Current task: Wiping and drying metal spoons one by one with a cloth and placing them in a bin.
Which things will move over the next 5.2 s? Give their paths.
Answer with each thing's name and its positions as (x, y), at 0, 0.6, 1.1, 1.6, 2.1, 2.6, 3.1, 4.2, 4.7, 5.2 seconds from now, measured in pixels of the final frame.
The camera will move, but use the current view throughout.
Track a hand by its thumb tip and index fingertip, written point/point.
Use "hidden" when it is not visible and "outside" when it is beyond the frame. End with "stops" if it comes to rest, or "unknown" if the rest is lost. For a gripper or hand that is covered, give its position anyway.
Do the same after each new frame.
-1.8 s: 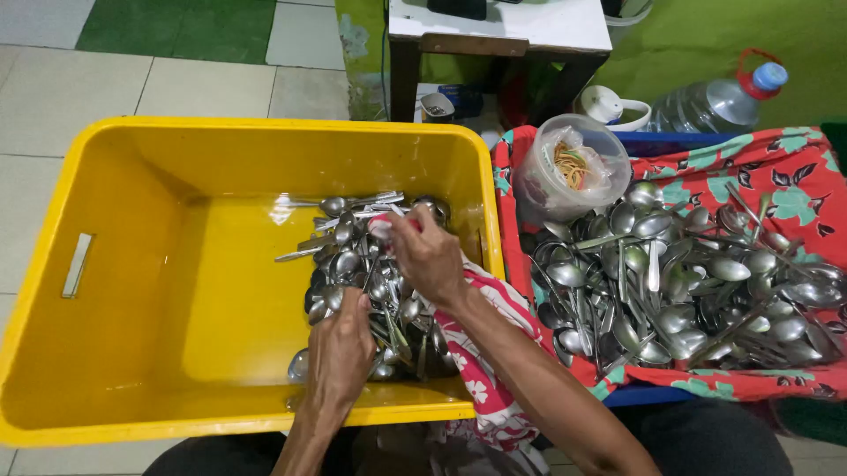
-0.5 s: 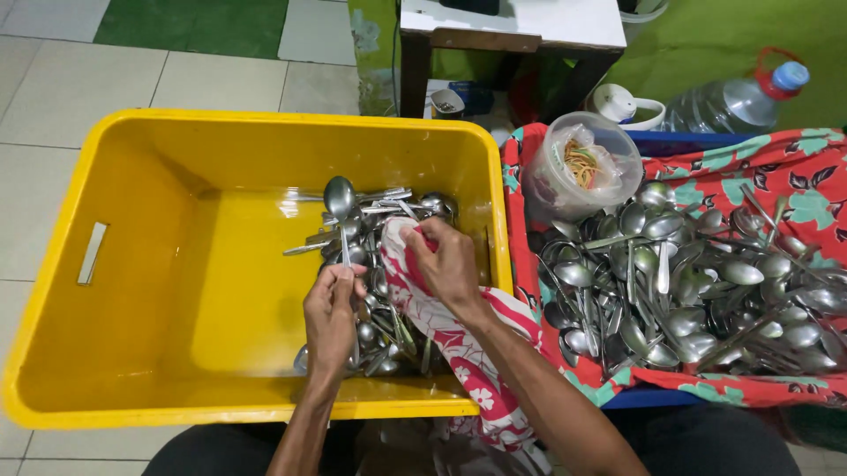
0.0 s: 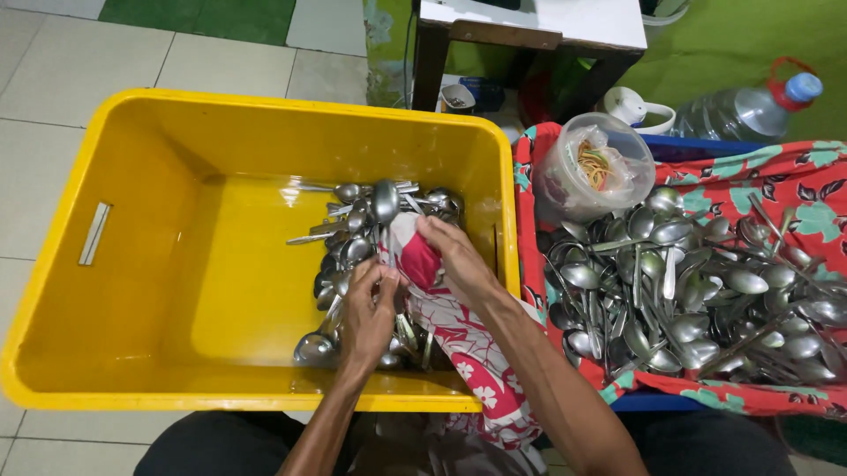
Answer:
red and white floral cloth: (457, 328) (463, 339) (474, 343) (476, 323) (493, 350) (485, 357) (473, 327) (487, 357) (494, 348) (488, 353)
metal spoon: (385, 231) (407, 221) (374, 273) (373, 268) (372, 262) (371, 257) (340, 286) (354, 254) (360, 268) (624, 282)
left hand: (392, 275)/(404, 290) (414, 268)/(403, 262) (366, 239)/(344, 204) (322, 295)/(331, 271) (346, 285)/(345, 265) (359, 279)/(375, 314) (350, 292)/(336, 302) (341, 255)/(366, 265) (370, 284)/(381, 284) (475, 225)/(478, 187)
right hand: (406, 221)/(408, 220) (406, 222)/(417, 227) (393, 279)/(385, 266) (459, 191)/(461, 181) (390, 241)/(382, 238) (403, 225)/(396, 212) (446, 202)/(441, 191) (395, 252)/(390, 237) (379, 254)/(382, 252) (459, 244)/(445, 210)

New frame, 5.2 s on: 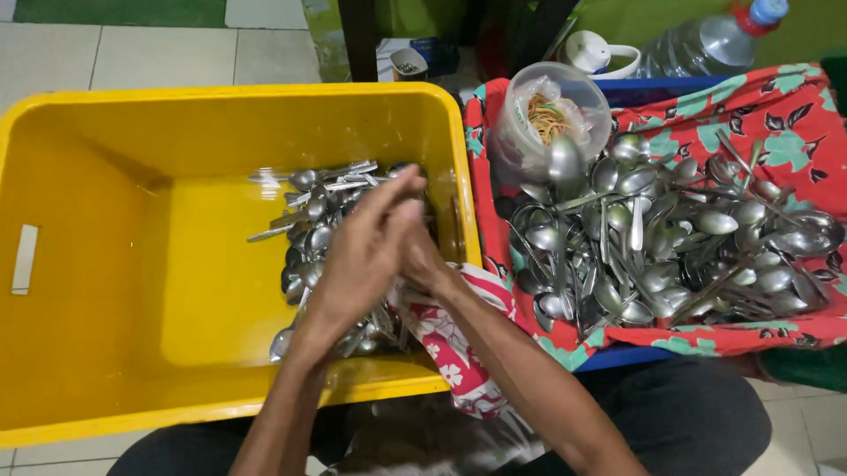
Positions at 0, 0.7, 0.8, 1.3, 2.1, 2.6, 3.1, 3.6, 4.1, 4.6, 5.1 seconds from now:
red and white floral cloth: (453, 341) (423, 295) (421, 293) (452, 280) (452, 287) (451, 295) (460, 340) (418, 325) (433, 342) (433, 340) (428, 347)
metal spoon: hidden hidden hidden hidden hidden hidden (286, 235) (329, 272) (304, 261) (299, 255) (358, 184)
left hand: (415, 211)/(417, 168) (345, 240)/(348, 230) (333, 237)/(332, 213) (332, 202)/(334, 195) (382, 230)/(371, 228) (303, 213)/(297, 205) (265, 237)/(279, 243) (279, 240)/(293, 240) (255, 230)/(270, 229) (255, 226)/(264, 224) (393, 298)/(395, 319)
right hand: (411, 231)/(392, 196) (395, 189)/(390, 193) (390, 191)/(385, 194) (430, 166)/(440, 200) (430, 167)/(435, 161) (416, 163)/(408, 147) (340, 247)/(311, 226) (344, 246)/(336, 240) (343, 287)/(330, 285) (337, 289)/(323, 284) (358, 214)/(361, 231)

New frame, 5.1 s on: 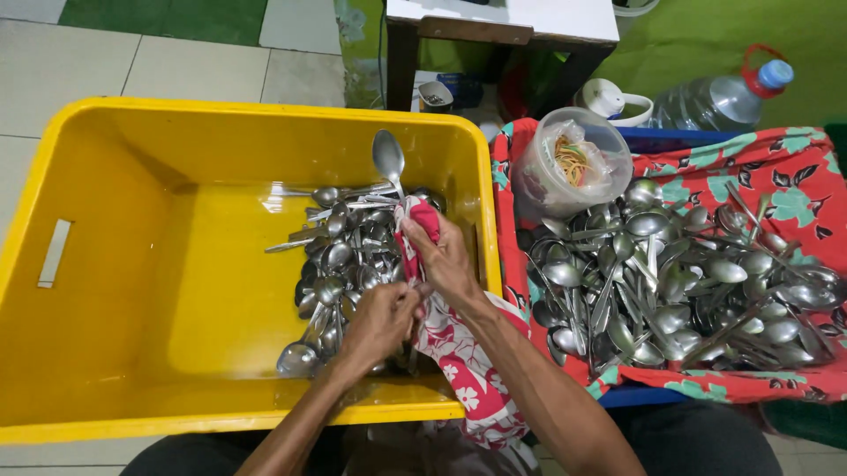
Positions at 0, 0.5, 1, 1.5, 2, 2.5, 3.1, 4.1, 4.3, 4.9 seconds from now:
red and white floral cloth: (457, 346) (442, 350) (464, 358) (471, 356) (471, 358) (463, 342) (461, 354) (450, 366) (470, 371) (472, 349)
metal spoon: (398, 188) (340, 227) (361, 227) (375, 249) (365, 236) (383, 246) (363, 287) (298, 280) (279, 242) (614, 316)
left hand: (418, 300)/(419, 320) (357, 238)/(379, 226) (343, 248)/(368, 253) (362, 268)/(381, 283) (354, 262)/(370, 261) (362, 273)/(378, 273) (350, 239)/(369, 220) (232, 220)/(258, 223) (234, 229)/(240, 221) (324, 204)/(323, 200)
right hand: (399, 215)/(400, 231) (360, 263)/(349, 261) (395, 229)/(392, 207) (395, 222)/(393, 219) (386, 232)/(384, 221) (421, 195)/(416, 191) (354, 262)/(369, 256) (359, 327)/(348, 331) (366, 335)/(376, 331) (370, 351)/(379, 347)

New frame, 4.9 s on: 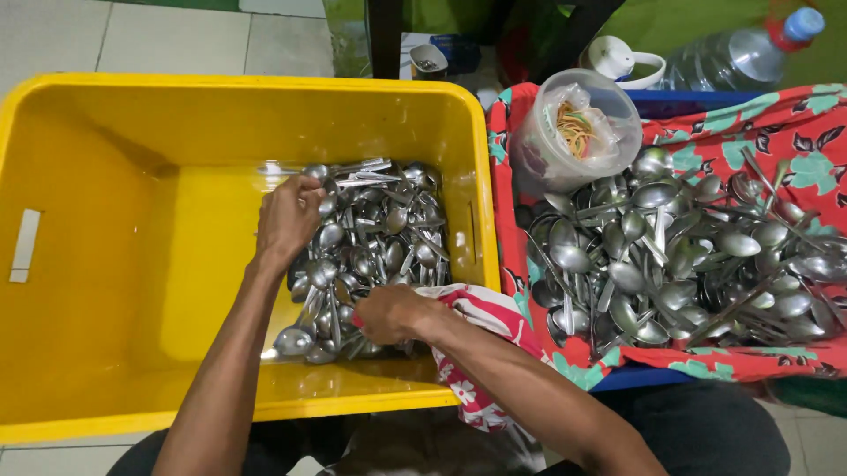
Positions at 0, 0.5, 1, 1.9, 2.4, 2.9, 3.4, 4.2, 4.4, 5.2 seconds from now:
red and white floral cloth: (476, 337) (486, 344) (484, 333) (470, 338) (452, 315) (445, 344) (445, 341) (447, 348) (443, 349) (465, 348)
metal spoon: hidden hidden hidden (321, 240) (337, 272) (335, 258) (330, 246) (326, 249) (324, 223) (362, 241)
left hand: (318, 191)/(317, 187) (395, 236)/(382, 233) (350, 207)/(344, 188) (306, 244)/(314, 242) (279, 241)/(291, 238) (300, 232)/(307, 234) (273, 220)/(277, 218) (297, 229)/(314, 222) (327, 234)/(342, 239) (354, 260)/(373, 278)
right hand: (372, 341)/(382, 336) (376, 340)/(367, 330) (375, 327)/(378, 324) (368, 249)/(343, 213) (410, 221)/(400, 205) (351, 268)/(349, 273) (374, 268)/(373, 270) (370, 269)/(367, 279) (364, 253)/(358, 260) (382, 217)/(377, 207)

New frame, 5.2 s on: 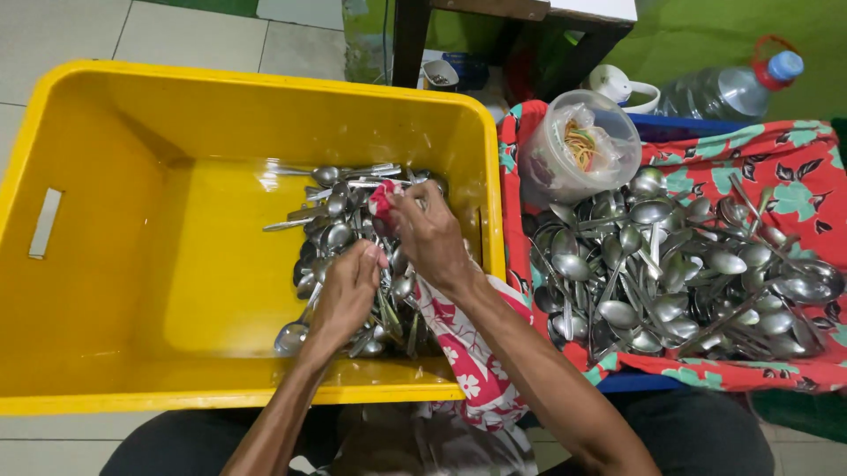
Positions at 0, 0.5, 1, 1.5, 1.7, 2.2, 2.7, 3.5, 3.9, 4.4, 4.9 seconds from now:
red and white floral cloth: (470, 341) (470, 343) (467, 339) (457, 337) (456, 338) (477, 351) (447, 348) (469, 354) (471, 353) (477, 353) (436, 291)
metal spoon: (376, 235) (374, 233) (382, 241) (373, 281) (369, 285) (350, 270) (351, 271) (368, 234) (370, 257) (462, 247) (574, 235)
left hand: (368, 253)/(384, 271) (361, 258)/(380, 260) (369, 261)/(381, 268) (363, 227)/(370, 216) (337, 229)/(361, 217) (309, 211)/(341, 200) (311, 206)/(338, 211) (366, 260)/(377, 251) (368, 274)/(379, 261) (454, 238)/(441, 196) (367, 243)/(371, 252)
right hand: (395, 214)/(391, 204) (407, 214)/(398, 195) (404, 201)/(393, 193) (359, 247)/(367, 256) (382, 233)/(379, 237) (368, 261)/(362, 272) (355, 304)/(345, 293) (382, 232)/(372, 211) (386, 236)/(376, 226) (395, 248)/(392, 249) (417, 188)/(410, 195)

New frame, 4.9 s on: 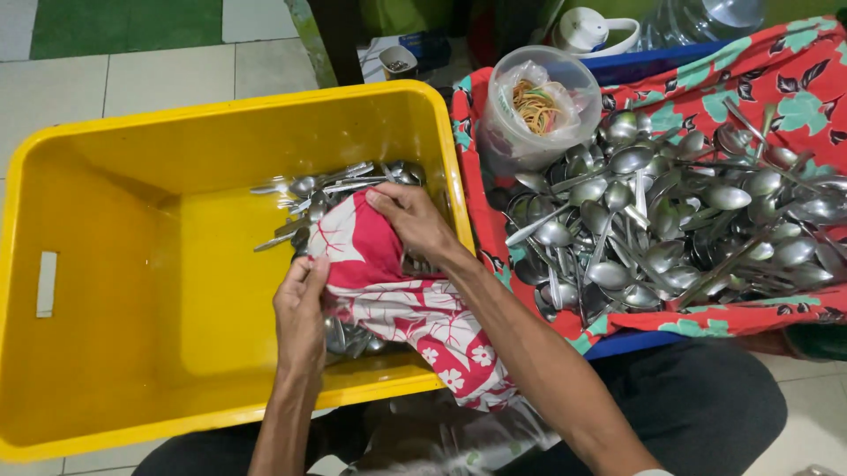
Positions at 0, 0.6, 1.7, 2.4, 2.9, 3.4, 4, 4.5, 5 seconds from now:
red and white floral cloth: (404, 297) (388, 297) (455, 252) (443, 256) (448, 275) (447, 324) (428, 294) (408, 316) (403, 308)
metal spoon: hidden hidden hidden hidden (291, 249) (305, 258) (319, 268) (305, 266) (322, 176)
left hand: (322, 262)/(331, 270) (306, 244)/(281, 224) (444, 367)/(434, 331) (374, 251)/(372, 258) (293, 249)/(287, 245) (308, 254)/(308, 243) (266, 254)/(281, 243) (295, 253)/(304, 245) (324, 255)/(327, 241)
right hand: (366, 196)/(361, 204) (358, 226)/(345, 205) (434, 131)/(442, 106) (413, 156)/(421, 153) (404, 161)/(401, 149) (339, 230)/(324, 207) (381, 198)/(370, 191) (345, 275)/(337, 276) (349, 225)/(341, 227)

